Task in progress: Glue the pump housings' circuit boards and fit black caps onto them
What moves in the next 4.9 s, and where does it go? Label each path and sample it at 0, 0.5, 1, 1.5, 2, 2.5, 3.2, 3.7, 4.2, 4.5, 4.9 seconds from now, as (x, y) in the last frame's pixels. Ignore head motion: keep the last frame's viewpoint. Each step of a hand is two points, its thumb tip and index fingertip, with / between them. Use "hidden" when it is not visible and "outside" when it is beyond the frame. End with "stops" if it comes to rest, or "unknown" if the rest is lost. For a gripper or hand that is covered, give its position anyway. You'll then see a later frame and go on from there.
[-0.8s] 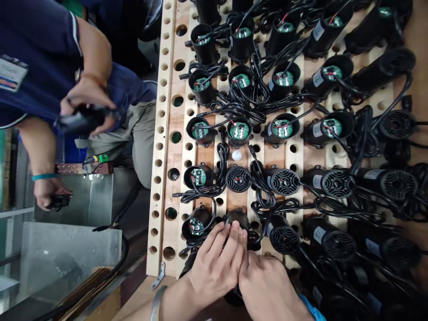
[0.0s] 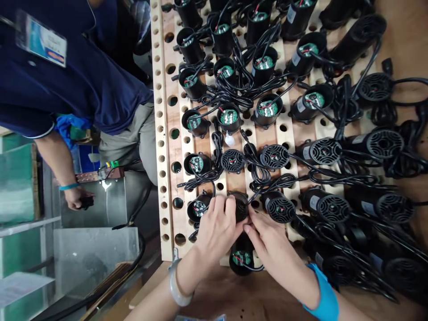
black slotted pump cap: hidden hidden hidden hidden hidden hidden (292, 270) (289, 266) (286, 261) stops
left hand: (241, 214)/(235, 203) (236, 205)/(238, 199) (234, 197)/(233, 204) (234, 202)/(237, 201) (244, 199)/(235, 204) (230, 203)/(239, 199) (281, 223)/(287, 212) (287, 305)/(287, 293) (282, 263)/(285, 264) (282, 263)/(284, 266) (282, 264)/(283, 269)
right hand: (249, 222)/(241, 206) (245, 211)/(240, 200) (241, 204)/(235, 203) (241, 205)/(234, 206) (243, 207)/(234, 199) (250, 218)/(238, 204) (292, 204)/(293, 208) (296, 258)/(287, 248) (286, 249)/(284, 250) (290, 254)/(281, 253) (282, 250)/(305, 275)

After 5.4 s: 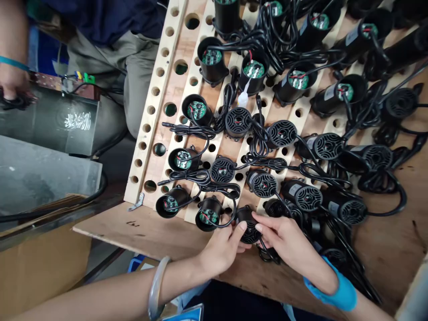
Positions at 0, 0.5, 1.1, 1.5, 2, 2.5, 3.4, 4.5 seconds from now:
left hand: (244, 223)/(246, 223) (244, 222)/(248, 224) (243, 221)/(245, 226) (247, 218)/(246, 228) (247, 218)/(252, 235) (251, 251)/(252, 245) (247, 218)/(250, 227) (249, 229)/(243, 225)
right hand: (257, 224)/(245, 216) (257, 222)/(246, 215) (271, 239)/(254, 225) (267, 239)/(250, 216) (261, 237)/(247, 222) (263, 236)/(247, 219) (254, 226)/(247, 218) (258, 222)/(251, 223)

